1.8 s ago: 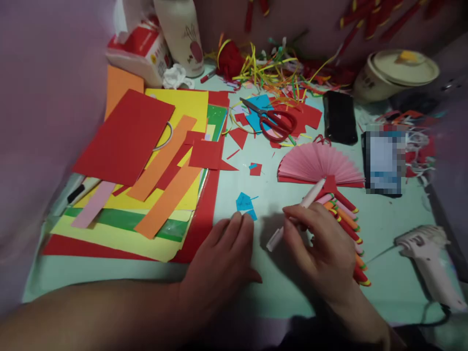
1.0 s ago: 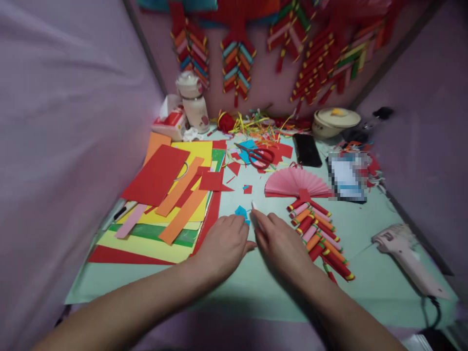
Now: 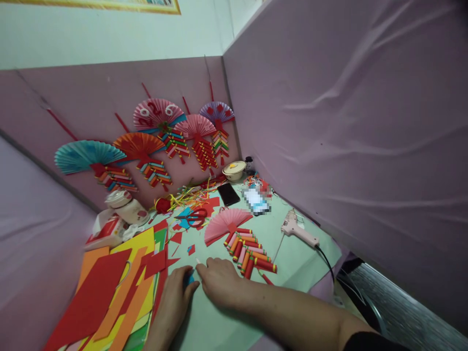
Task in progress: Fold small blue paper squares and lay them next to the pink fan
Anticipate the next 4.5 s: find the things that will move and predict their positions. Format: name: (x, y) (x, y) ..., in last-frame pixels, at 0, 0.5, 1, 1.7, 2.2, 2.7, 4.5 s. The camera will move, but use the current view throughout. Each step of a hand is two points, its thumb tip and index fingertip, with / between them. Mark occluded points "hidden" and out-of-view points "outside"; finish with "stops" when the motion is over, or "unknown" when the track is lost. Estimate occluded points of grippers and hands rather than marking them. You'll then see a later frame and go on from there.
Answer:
white pen: (199, 265) (201, 272) (202, 272) (197, 280) stops
small blue paper square: (190, 279) (192, 280) (192, 287) (171, 275) (180, 270) (189, 278) (184, 276)
left hand: (196, 279)/(193, 269) (198, 282)/(193, 269) (194, 288)/(193, 283) (175, 274)/(166, 272) (181, 275)/(174, 268) (189, 276)/(183, 270) (182, 275)/(182, 266)
right hand: (204, 279)/(200, 271) (204, 279)/(203, 274) (207, 280)/(203, 270) (197, 281)/(196, 272) (191, 267)/(192, 269) (200, 269)/(199, 271) (254, 203)/(258, 204)

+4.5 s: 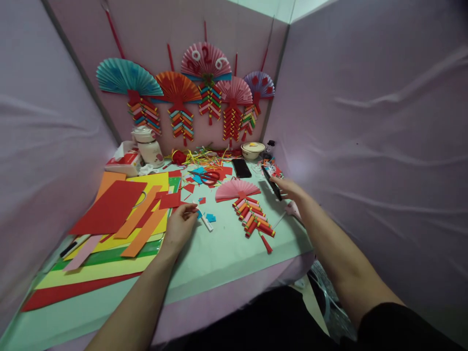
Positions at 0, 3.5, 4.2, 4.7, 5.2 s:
small blue paper square: (199, 214) (198, 211) (198, 216) (206, 217) (213, 211)
left hand: (200, 212)/(198, 207) (197, 210)/(193, 207) (199, 215)/(198, 208) (205, 218)/(204, 208) (215, 213)/(212, 204)

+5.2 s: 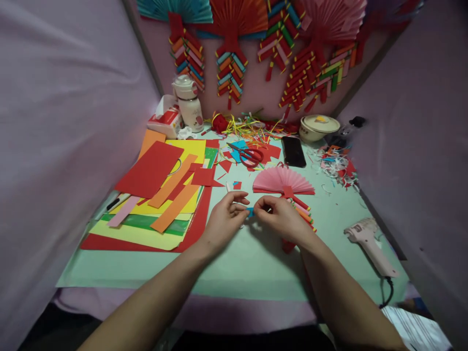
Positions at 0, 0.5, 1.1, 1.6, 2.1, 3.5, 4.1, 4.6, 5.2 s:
small blue paper square: (246, 216) (246, 216) (246, 216) (246, 216) (246, 216) (247, 219) (250, 226) stops
small blue paper square: hidden (255, 208) (254, 224) (254, 222) (255, 220) hidden (259, 224) stops
left hand: (249, 211)/(247, 196) (248, 207)/(246, 210) (240, 219)/(243, 212) (233, 212)/(242, 206) (239, 211)/(241, 206) (245, 219)/(248, 216) (249, 214)/(248, 213) (244, 208)/(245, 211) (242, 215)/(239, 210)
right hand: (258, 211)/(255, 216) (261, 208)/(261, 213) (263, 221)/(262, 227) (254, 220)/(246, 217) (256, 214)/(253, 214) (256, 218)/(254, 219) (260, 211)/(252, 208) (255, 208)/(253, 207) (260, 206)/(259, 212)

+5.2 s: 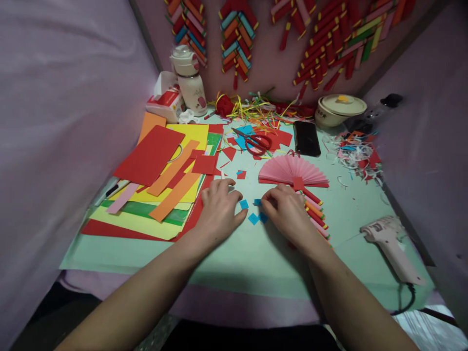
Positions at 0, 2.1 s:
small blue paper square: (257, 202) (294, 237)

